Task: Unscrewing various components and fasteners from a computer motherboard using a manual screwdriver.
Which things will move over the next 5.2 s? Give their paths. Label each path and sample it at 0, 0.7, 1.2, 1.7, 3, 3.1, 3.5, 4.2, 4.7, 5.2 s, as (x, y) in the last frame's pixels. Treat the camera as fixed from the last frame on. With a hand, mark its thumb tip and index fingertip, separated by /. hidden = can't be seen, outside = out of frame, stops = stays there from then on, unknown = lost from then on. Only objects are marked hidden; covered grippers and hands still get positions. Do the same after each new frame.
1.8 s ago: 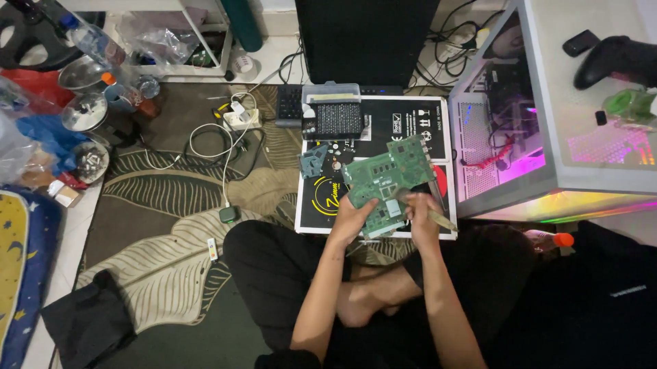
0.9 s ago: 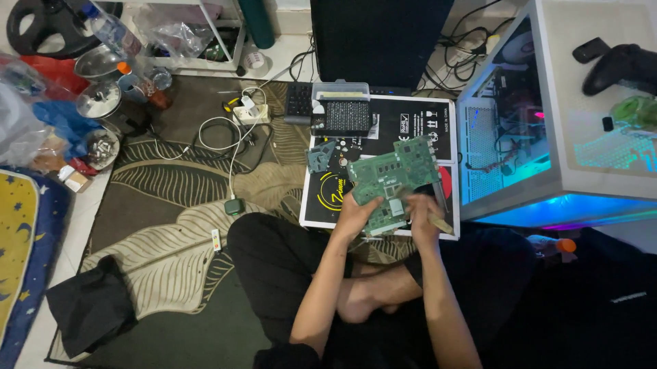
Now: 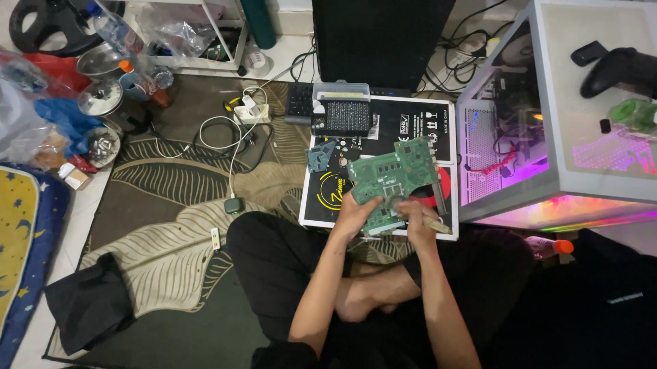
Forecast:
right hand: (414, 200)/(399, 202) (425, 198)/(411, 197) (413, 201)/(402, 202) (402, 206)/(391, 210) (420, 199)/(404, 200) (427, 197)/(410, 197) (411, 203)/(397, 206) (429, 197)/(414, 195) (414, 202)/(399, 203) (409, 201)/(396, 203)

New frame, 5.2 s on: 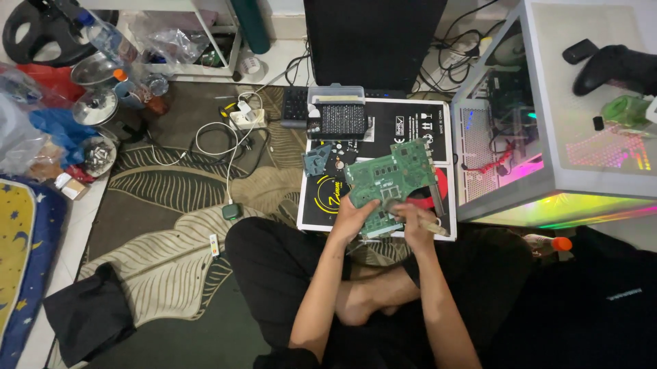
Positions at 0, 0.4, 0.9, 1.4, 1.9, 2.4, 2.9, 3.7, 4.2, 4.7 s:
wooden-handled brush: (416, 218) (422, 213) (419, 204) (422, 204) (421, 206) (417, 208) (417, 207) (420, 207) (423, 206) (426, 202)
left hand: (382, 202)/(375, 195) (375, 199)/(365, 190) (363, 201)/(369, 194) stops
right hand: (406, 203)/(393, 205) (416, 203)/(407, 198) (417, 188)/(400, 193) (423, 189)/(401, 197) (415, 190)/(396, 197) (412, 191)/(394, 200) (416, 191)/(393, 202) (416, 188)/(394, 202) (423, 191)/(399, 199) (428, 186)/(406, 189)

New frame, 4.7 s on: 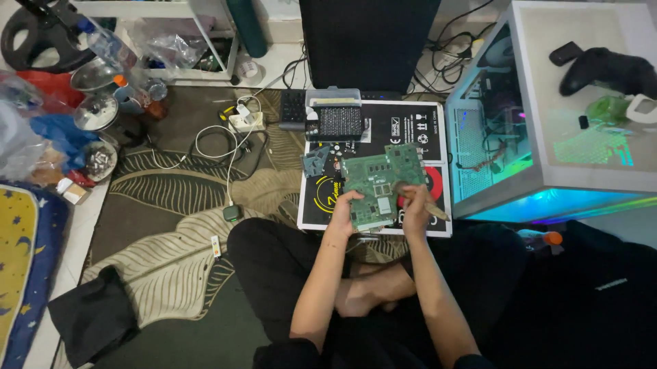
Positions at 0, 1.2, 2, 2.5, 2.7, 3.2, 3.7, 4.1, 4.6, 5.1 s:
right hand: (424, 186)/(403, 189) (408, 186)/(394, 191) (412, 181)/(393, 188) (415, 181)/(392, 188) (404, 187)/(388, 196) stops

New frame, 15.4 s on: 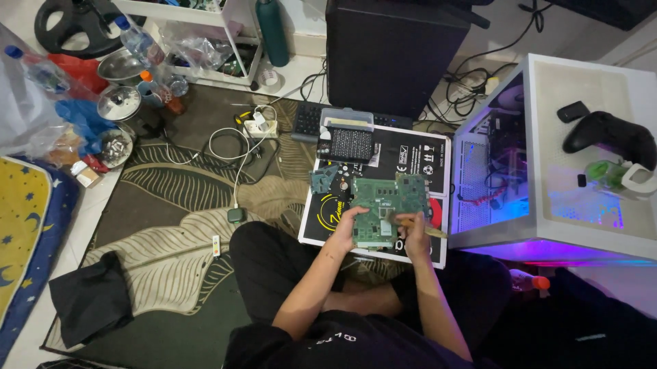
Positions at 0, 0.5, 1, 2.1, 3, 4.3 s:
wooden-handled brush: (419, 227) (416, 227) (417, 227) (415, 227) (418, 227) (402, 220)
left hand: (367, 208)/(374, 210) (366, 208)/(372, 210) (367, 208)/(373, 210) (366, 208)/(372, 211) (366, 208)/(372, 211) (353, 203)/(364, 207)
right hand: (424, 213)/(399, 215) (421, 212)/(395, 219) (421, 211)/(396, 214) (422, 212)/(397, 217) (423, 212)/(397, 217) (379, 213)/(376, 221)

